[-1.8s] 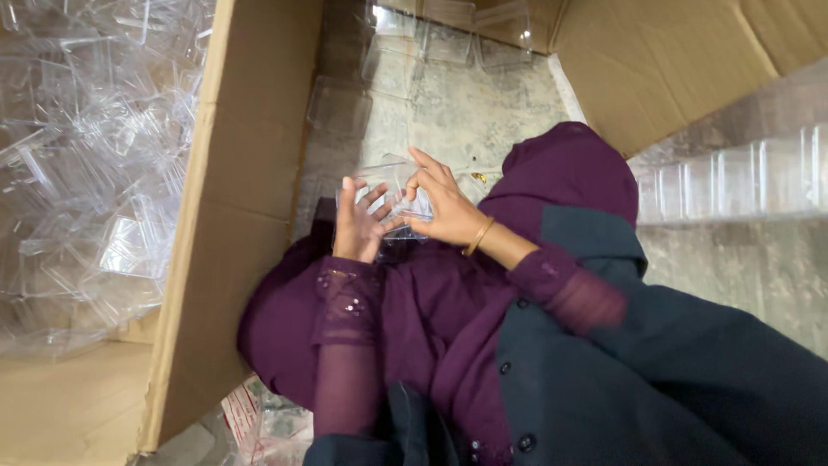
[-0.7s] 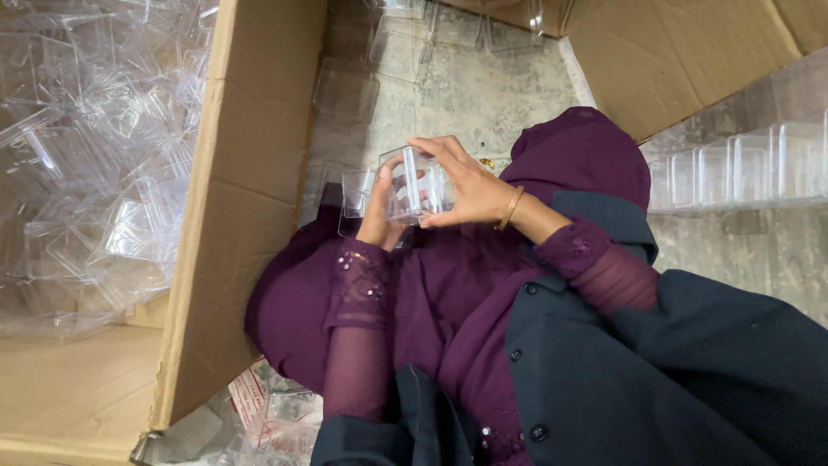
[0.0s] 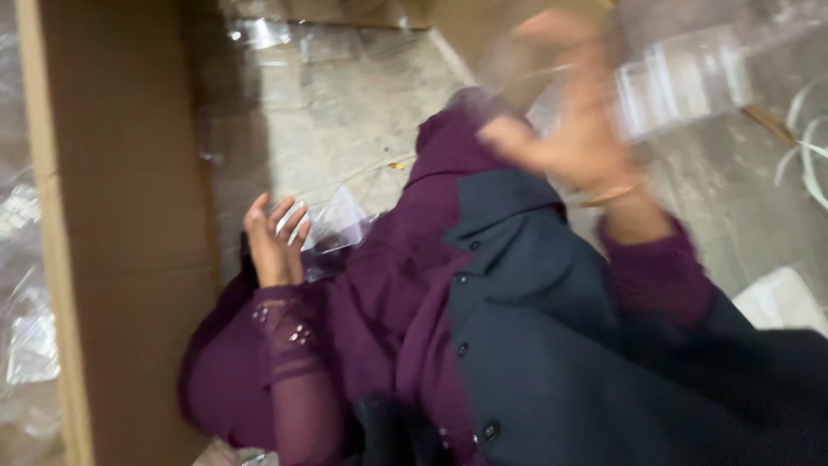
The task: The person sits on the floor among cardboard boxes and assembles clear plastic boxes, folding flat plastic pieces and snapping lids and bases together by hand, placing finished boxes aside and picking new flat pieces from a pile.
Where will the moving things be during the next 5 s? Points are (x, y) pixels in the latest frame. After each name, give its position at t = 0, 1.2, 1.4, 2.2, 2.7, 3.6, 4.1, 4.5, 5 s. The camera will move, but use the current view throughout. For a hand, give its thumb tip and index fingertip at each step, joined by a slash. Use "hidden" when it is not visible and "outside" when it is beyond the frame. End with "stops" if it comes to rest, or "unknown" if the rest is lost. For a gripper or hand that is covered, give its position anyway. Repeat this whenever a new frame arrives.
stack of clear plastic boxes: (666, 84) (666, 84) (666, 84) (752, 103) (757, 91) (670, 118) stops
clear plastic lid: hidden hidden hidden hidden hidden hidden hidden (314, 81) (340, 95)
clear plastic lid: (276, 78) (276, 78) (276, 78) (276, 78) (276, 78) (276, 78) (260, 76) (263, 96) (280, 103)
left hand: (256, 209)/(269, 194) (241, 217)/(265, 205) (239, 221)/(263, 210) (228, 233)/(254, 223) (214, 242)/(217, 258) (325, 231)/(292, 216) (284, 231)/(272, 229) (296, 223)/(282, 217) (285, 215)/(271, 209)
right hand: (512, 139)/(558, 53) (673, 150)/(713, 128) (545, 175)/(603, 151) (598, 176)/(647, 151) (651, 155)/(689, 128) (397, 204)/(373, 159) (258, 147)/(247, 102) (305, 127)/(266, 86) (323, 119)/(309, 114)

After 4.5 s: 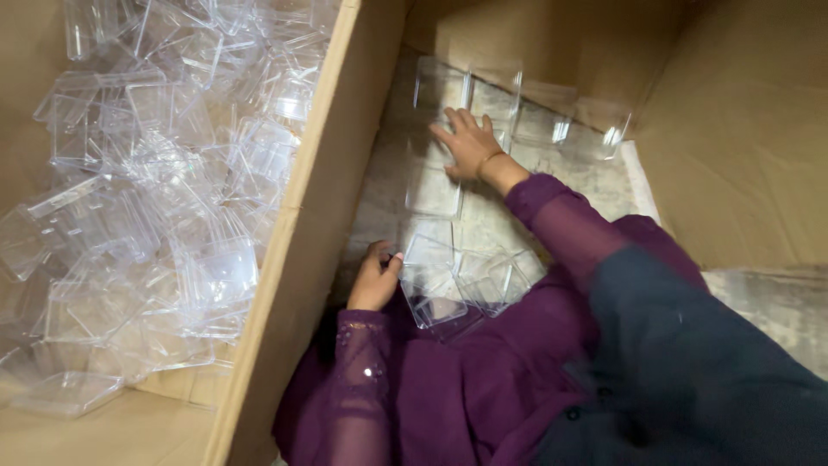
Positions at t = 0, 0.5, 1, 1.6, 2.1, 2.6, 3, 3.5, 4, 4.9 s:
clear plastic lid: (433, 186) (433, 186) (448, 253) (423, 322) (446, 316) (452, 317) (453, 317) (457, 316) (729, 326) hidden
clear plastic box base: hidden hidden hidden (464, 276) (484, 307) (475, 308) (475, 310) (479, 309) (729, 319) (734, 342)
clear plastic lid: (481, 140) (502, 164) (505, 161) (505, 161) (505, 161) (505, 161) (505, 161) (505, 161) (505, 161) (427, 243)
clear plastic lid: (433, 140) (448, 155) stops
left hand: (399, 255)/(387, 241) (394, 245)/(381, 231) (390, 221)/(412, 217) (364, 272)/(400, 250) (405, 255)/(446, 253) (416, 253)/(448, 249) (418, 255)/(448, 247) (422, 254)/(451, 248) (388, 244)/(392, 229) (410, 260)/(377, 231)
right hand: (446, 171)/(429, 122) (469, 172)/(458, 163) (462, 207)/(457, 200) (465, 265)/(461, 250) (464, 295)/(464, 249) (465, 334)/(462, 242) (463, 335)/(455, 251) (460, 338)/(461, 248) (682, 319)/(757, 283) (453, 243)/(448, 243)

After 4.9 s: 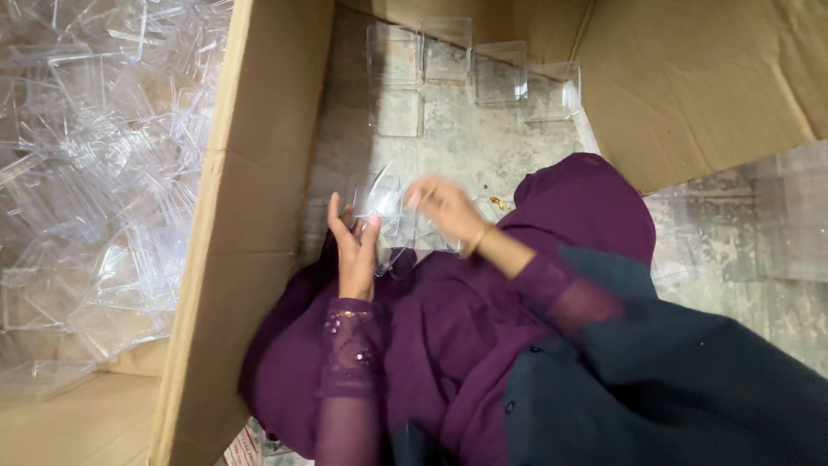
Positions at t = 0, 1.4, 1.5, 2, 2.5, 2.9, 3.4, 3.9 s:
clear plastic lid: (384, 201) (392, 237) (395, 237) (402, 239) (402, 240) (409, 244) (689, 242) (678, 239)
clear plastic box base: hidden (438, 246) (439, 245) (430, 242) (431, 244) (436, 249) (696, 253) (683, 248)
left hand: (370, 220)/(336, 195) (361, 208)/(395, 198) (363, 206)/(396, 196) (372, 204)/(403, 195) (380, 207)/(411, 196) (384, 211)/(417, 207) (324, 207)/(342, 193) (321, 209)/(344, 199)
right hand: (414, 202)/(410, 202) (424, 266)/(425, 205) (429, 269)/(425, 195) (427, 273)/(410, 185) (429, 278)/(408, 194) (426, 281)/(412, 193) (651, 247)/(721, 203) (646, 245)/(715, 212)

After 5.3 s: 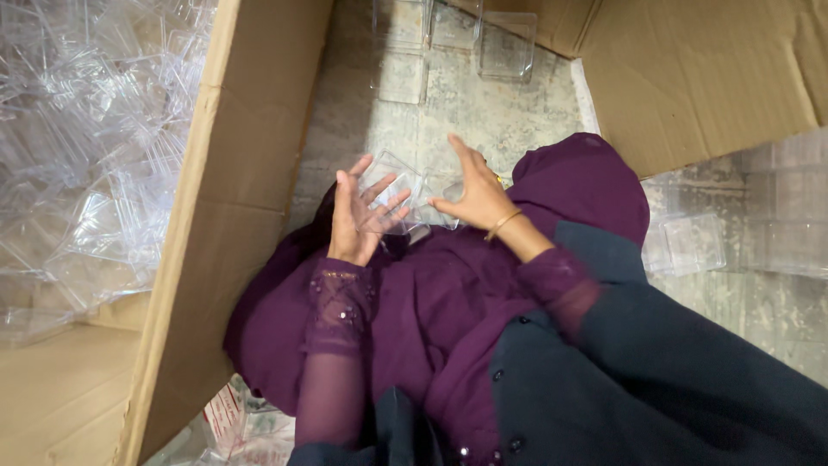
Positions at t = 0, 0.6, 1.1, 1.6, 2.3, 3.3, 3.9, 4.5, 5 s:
clear plastic lid: (388, 192) (402, 204) (406, 206) (407, 210) (402, 226) (694, 230) hidden hidden hidden
clear plastic box base: (446, 197) (432, 211) (434, 214) (433, 217) (409, 241) (701, 240) (723, 244) stops
clear plastic lid: (506, 47) (506, 47) (506, 47) (506, 47) (506, 47) (506, 47) (506, 47) (459, 116) (388, 191)
left hand: (340, 173)/(370, 157) (382, 176)/(410, 165) (384, 178)/(413, 166) (389, 181)/(417, 169) (362, 184)/(410, 193) (303, 168)/(330, 161) (318, 175)/(345, 170) (355, 185)/(362, 170) (391, 188)/(345, 149)
right hand: (431, 206)/(450, 133) (428, 248)/(423, 158) (428, 252)/(423, 164) (429, 254)/(421, 166) (414, 222)/(400, 193) (662, 248)/(741, 212) (601, 195)/(624, 166) (469, 127)/(468, 122) (413, 203)/(407, 193)

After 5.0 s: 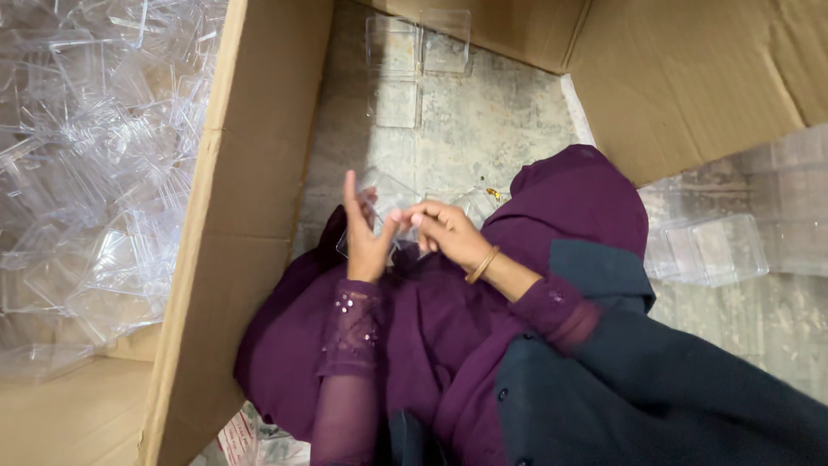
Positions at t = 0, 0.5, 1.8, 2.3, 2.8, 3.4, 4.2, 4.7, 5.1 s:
clear plastic lid: (388, 214) (383, 215) (399, 228) (399, 229) (401, 230) (398, 229) (429, 225) (758, 243) (751, 241)
clear plastic box base: hidden (439, 216) (426, 224) (426, 225) (427, 226) (423, 226) (456, 225) (743, 245) (735, 242)
left hand: (392, 210)/(346, 174) (333, 192)/(367, 180) (375, 195)/(408, 189) (376, 197)/(409, 193) (378, 199)/(409, 195) (378, 199)/(408, 195) (368, 201)/(389, 191) (364, 202)/(373, 195) (367, 207)/(378, 200)
right hand: (415, 223)/(409, 214) (439, 231)/(438, 164) (424, 267)/(407, 182) (424, 268)/(408, 183) (426, 269)/(411, 186) (423, 272)/(407, 187) (452, 267)/(454, 177) (695, 249)/(781, 209) (699, 245)/(780, 209)

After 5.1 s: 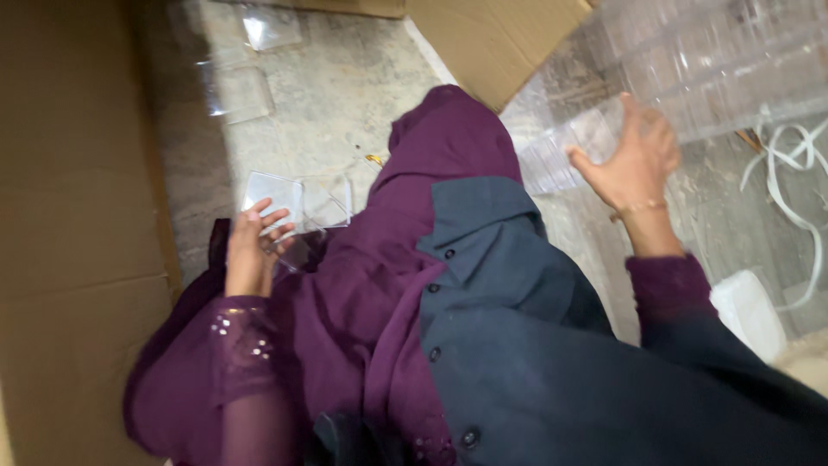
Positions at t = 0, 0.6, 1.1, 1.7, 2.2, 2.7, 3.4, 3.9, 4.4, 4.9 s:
clear plastic lid: (270, 25) (270, 25) (296, 82) (267, 208) (271, 211) (268, 221) (265, 221) (267, 220) (274, 220) (267, 225)
clear plastic box base: hidden hidden hidden (339, 187) (310, 171) (308, 191) (309, 203) stops
left hand: (253, 212)/(267, 201) (268, 218)/(282, 209) (270, 213)/(273, 202) (246, 202)/(241, 185) (230, 200)/(258, 187) (238, 199)/(275, 180) (247, 196)/(285, 175) (249, 197)/(284, 177) (253, 197)/(285, 179) (258, 197)/(291, 178)
right hand: (572, 148)/(625, 93) (291, 81)/(244, 46) (328, 99)/(298, 70) (334, 165)/(321, 154) (316, 166)/(303, 151) (318, 225)/(280, 147) (322, 249)/(267, 168) (320, 249)/(268, 166) (328, 250)/(277, 171) (319, 254)/(269, 173)

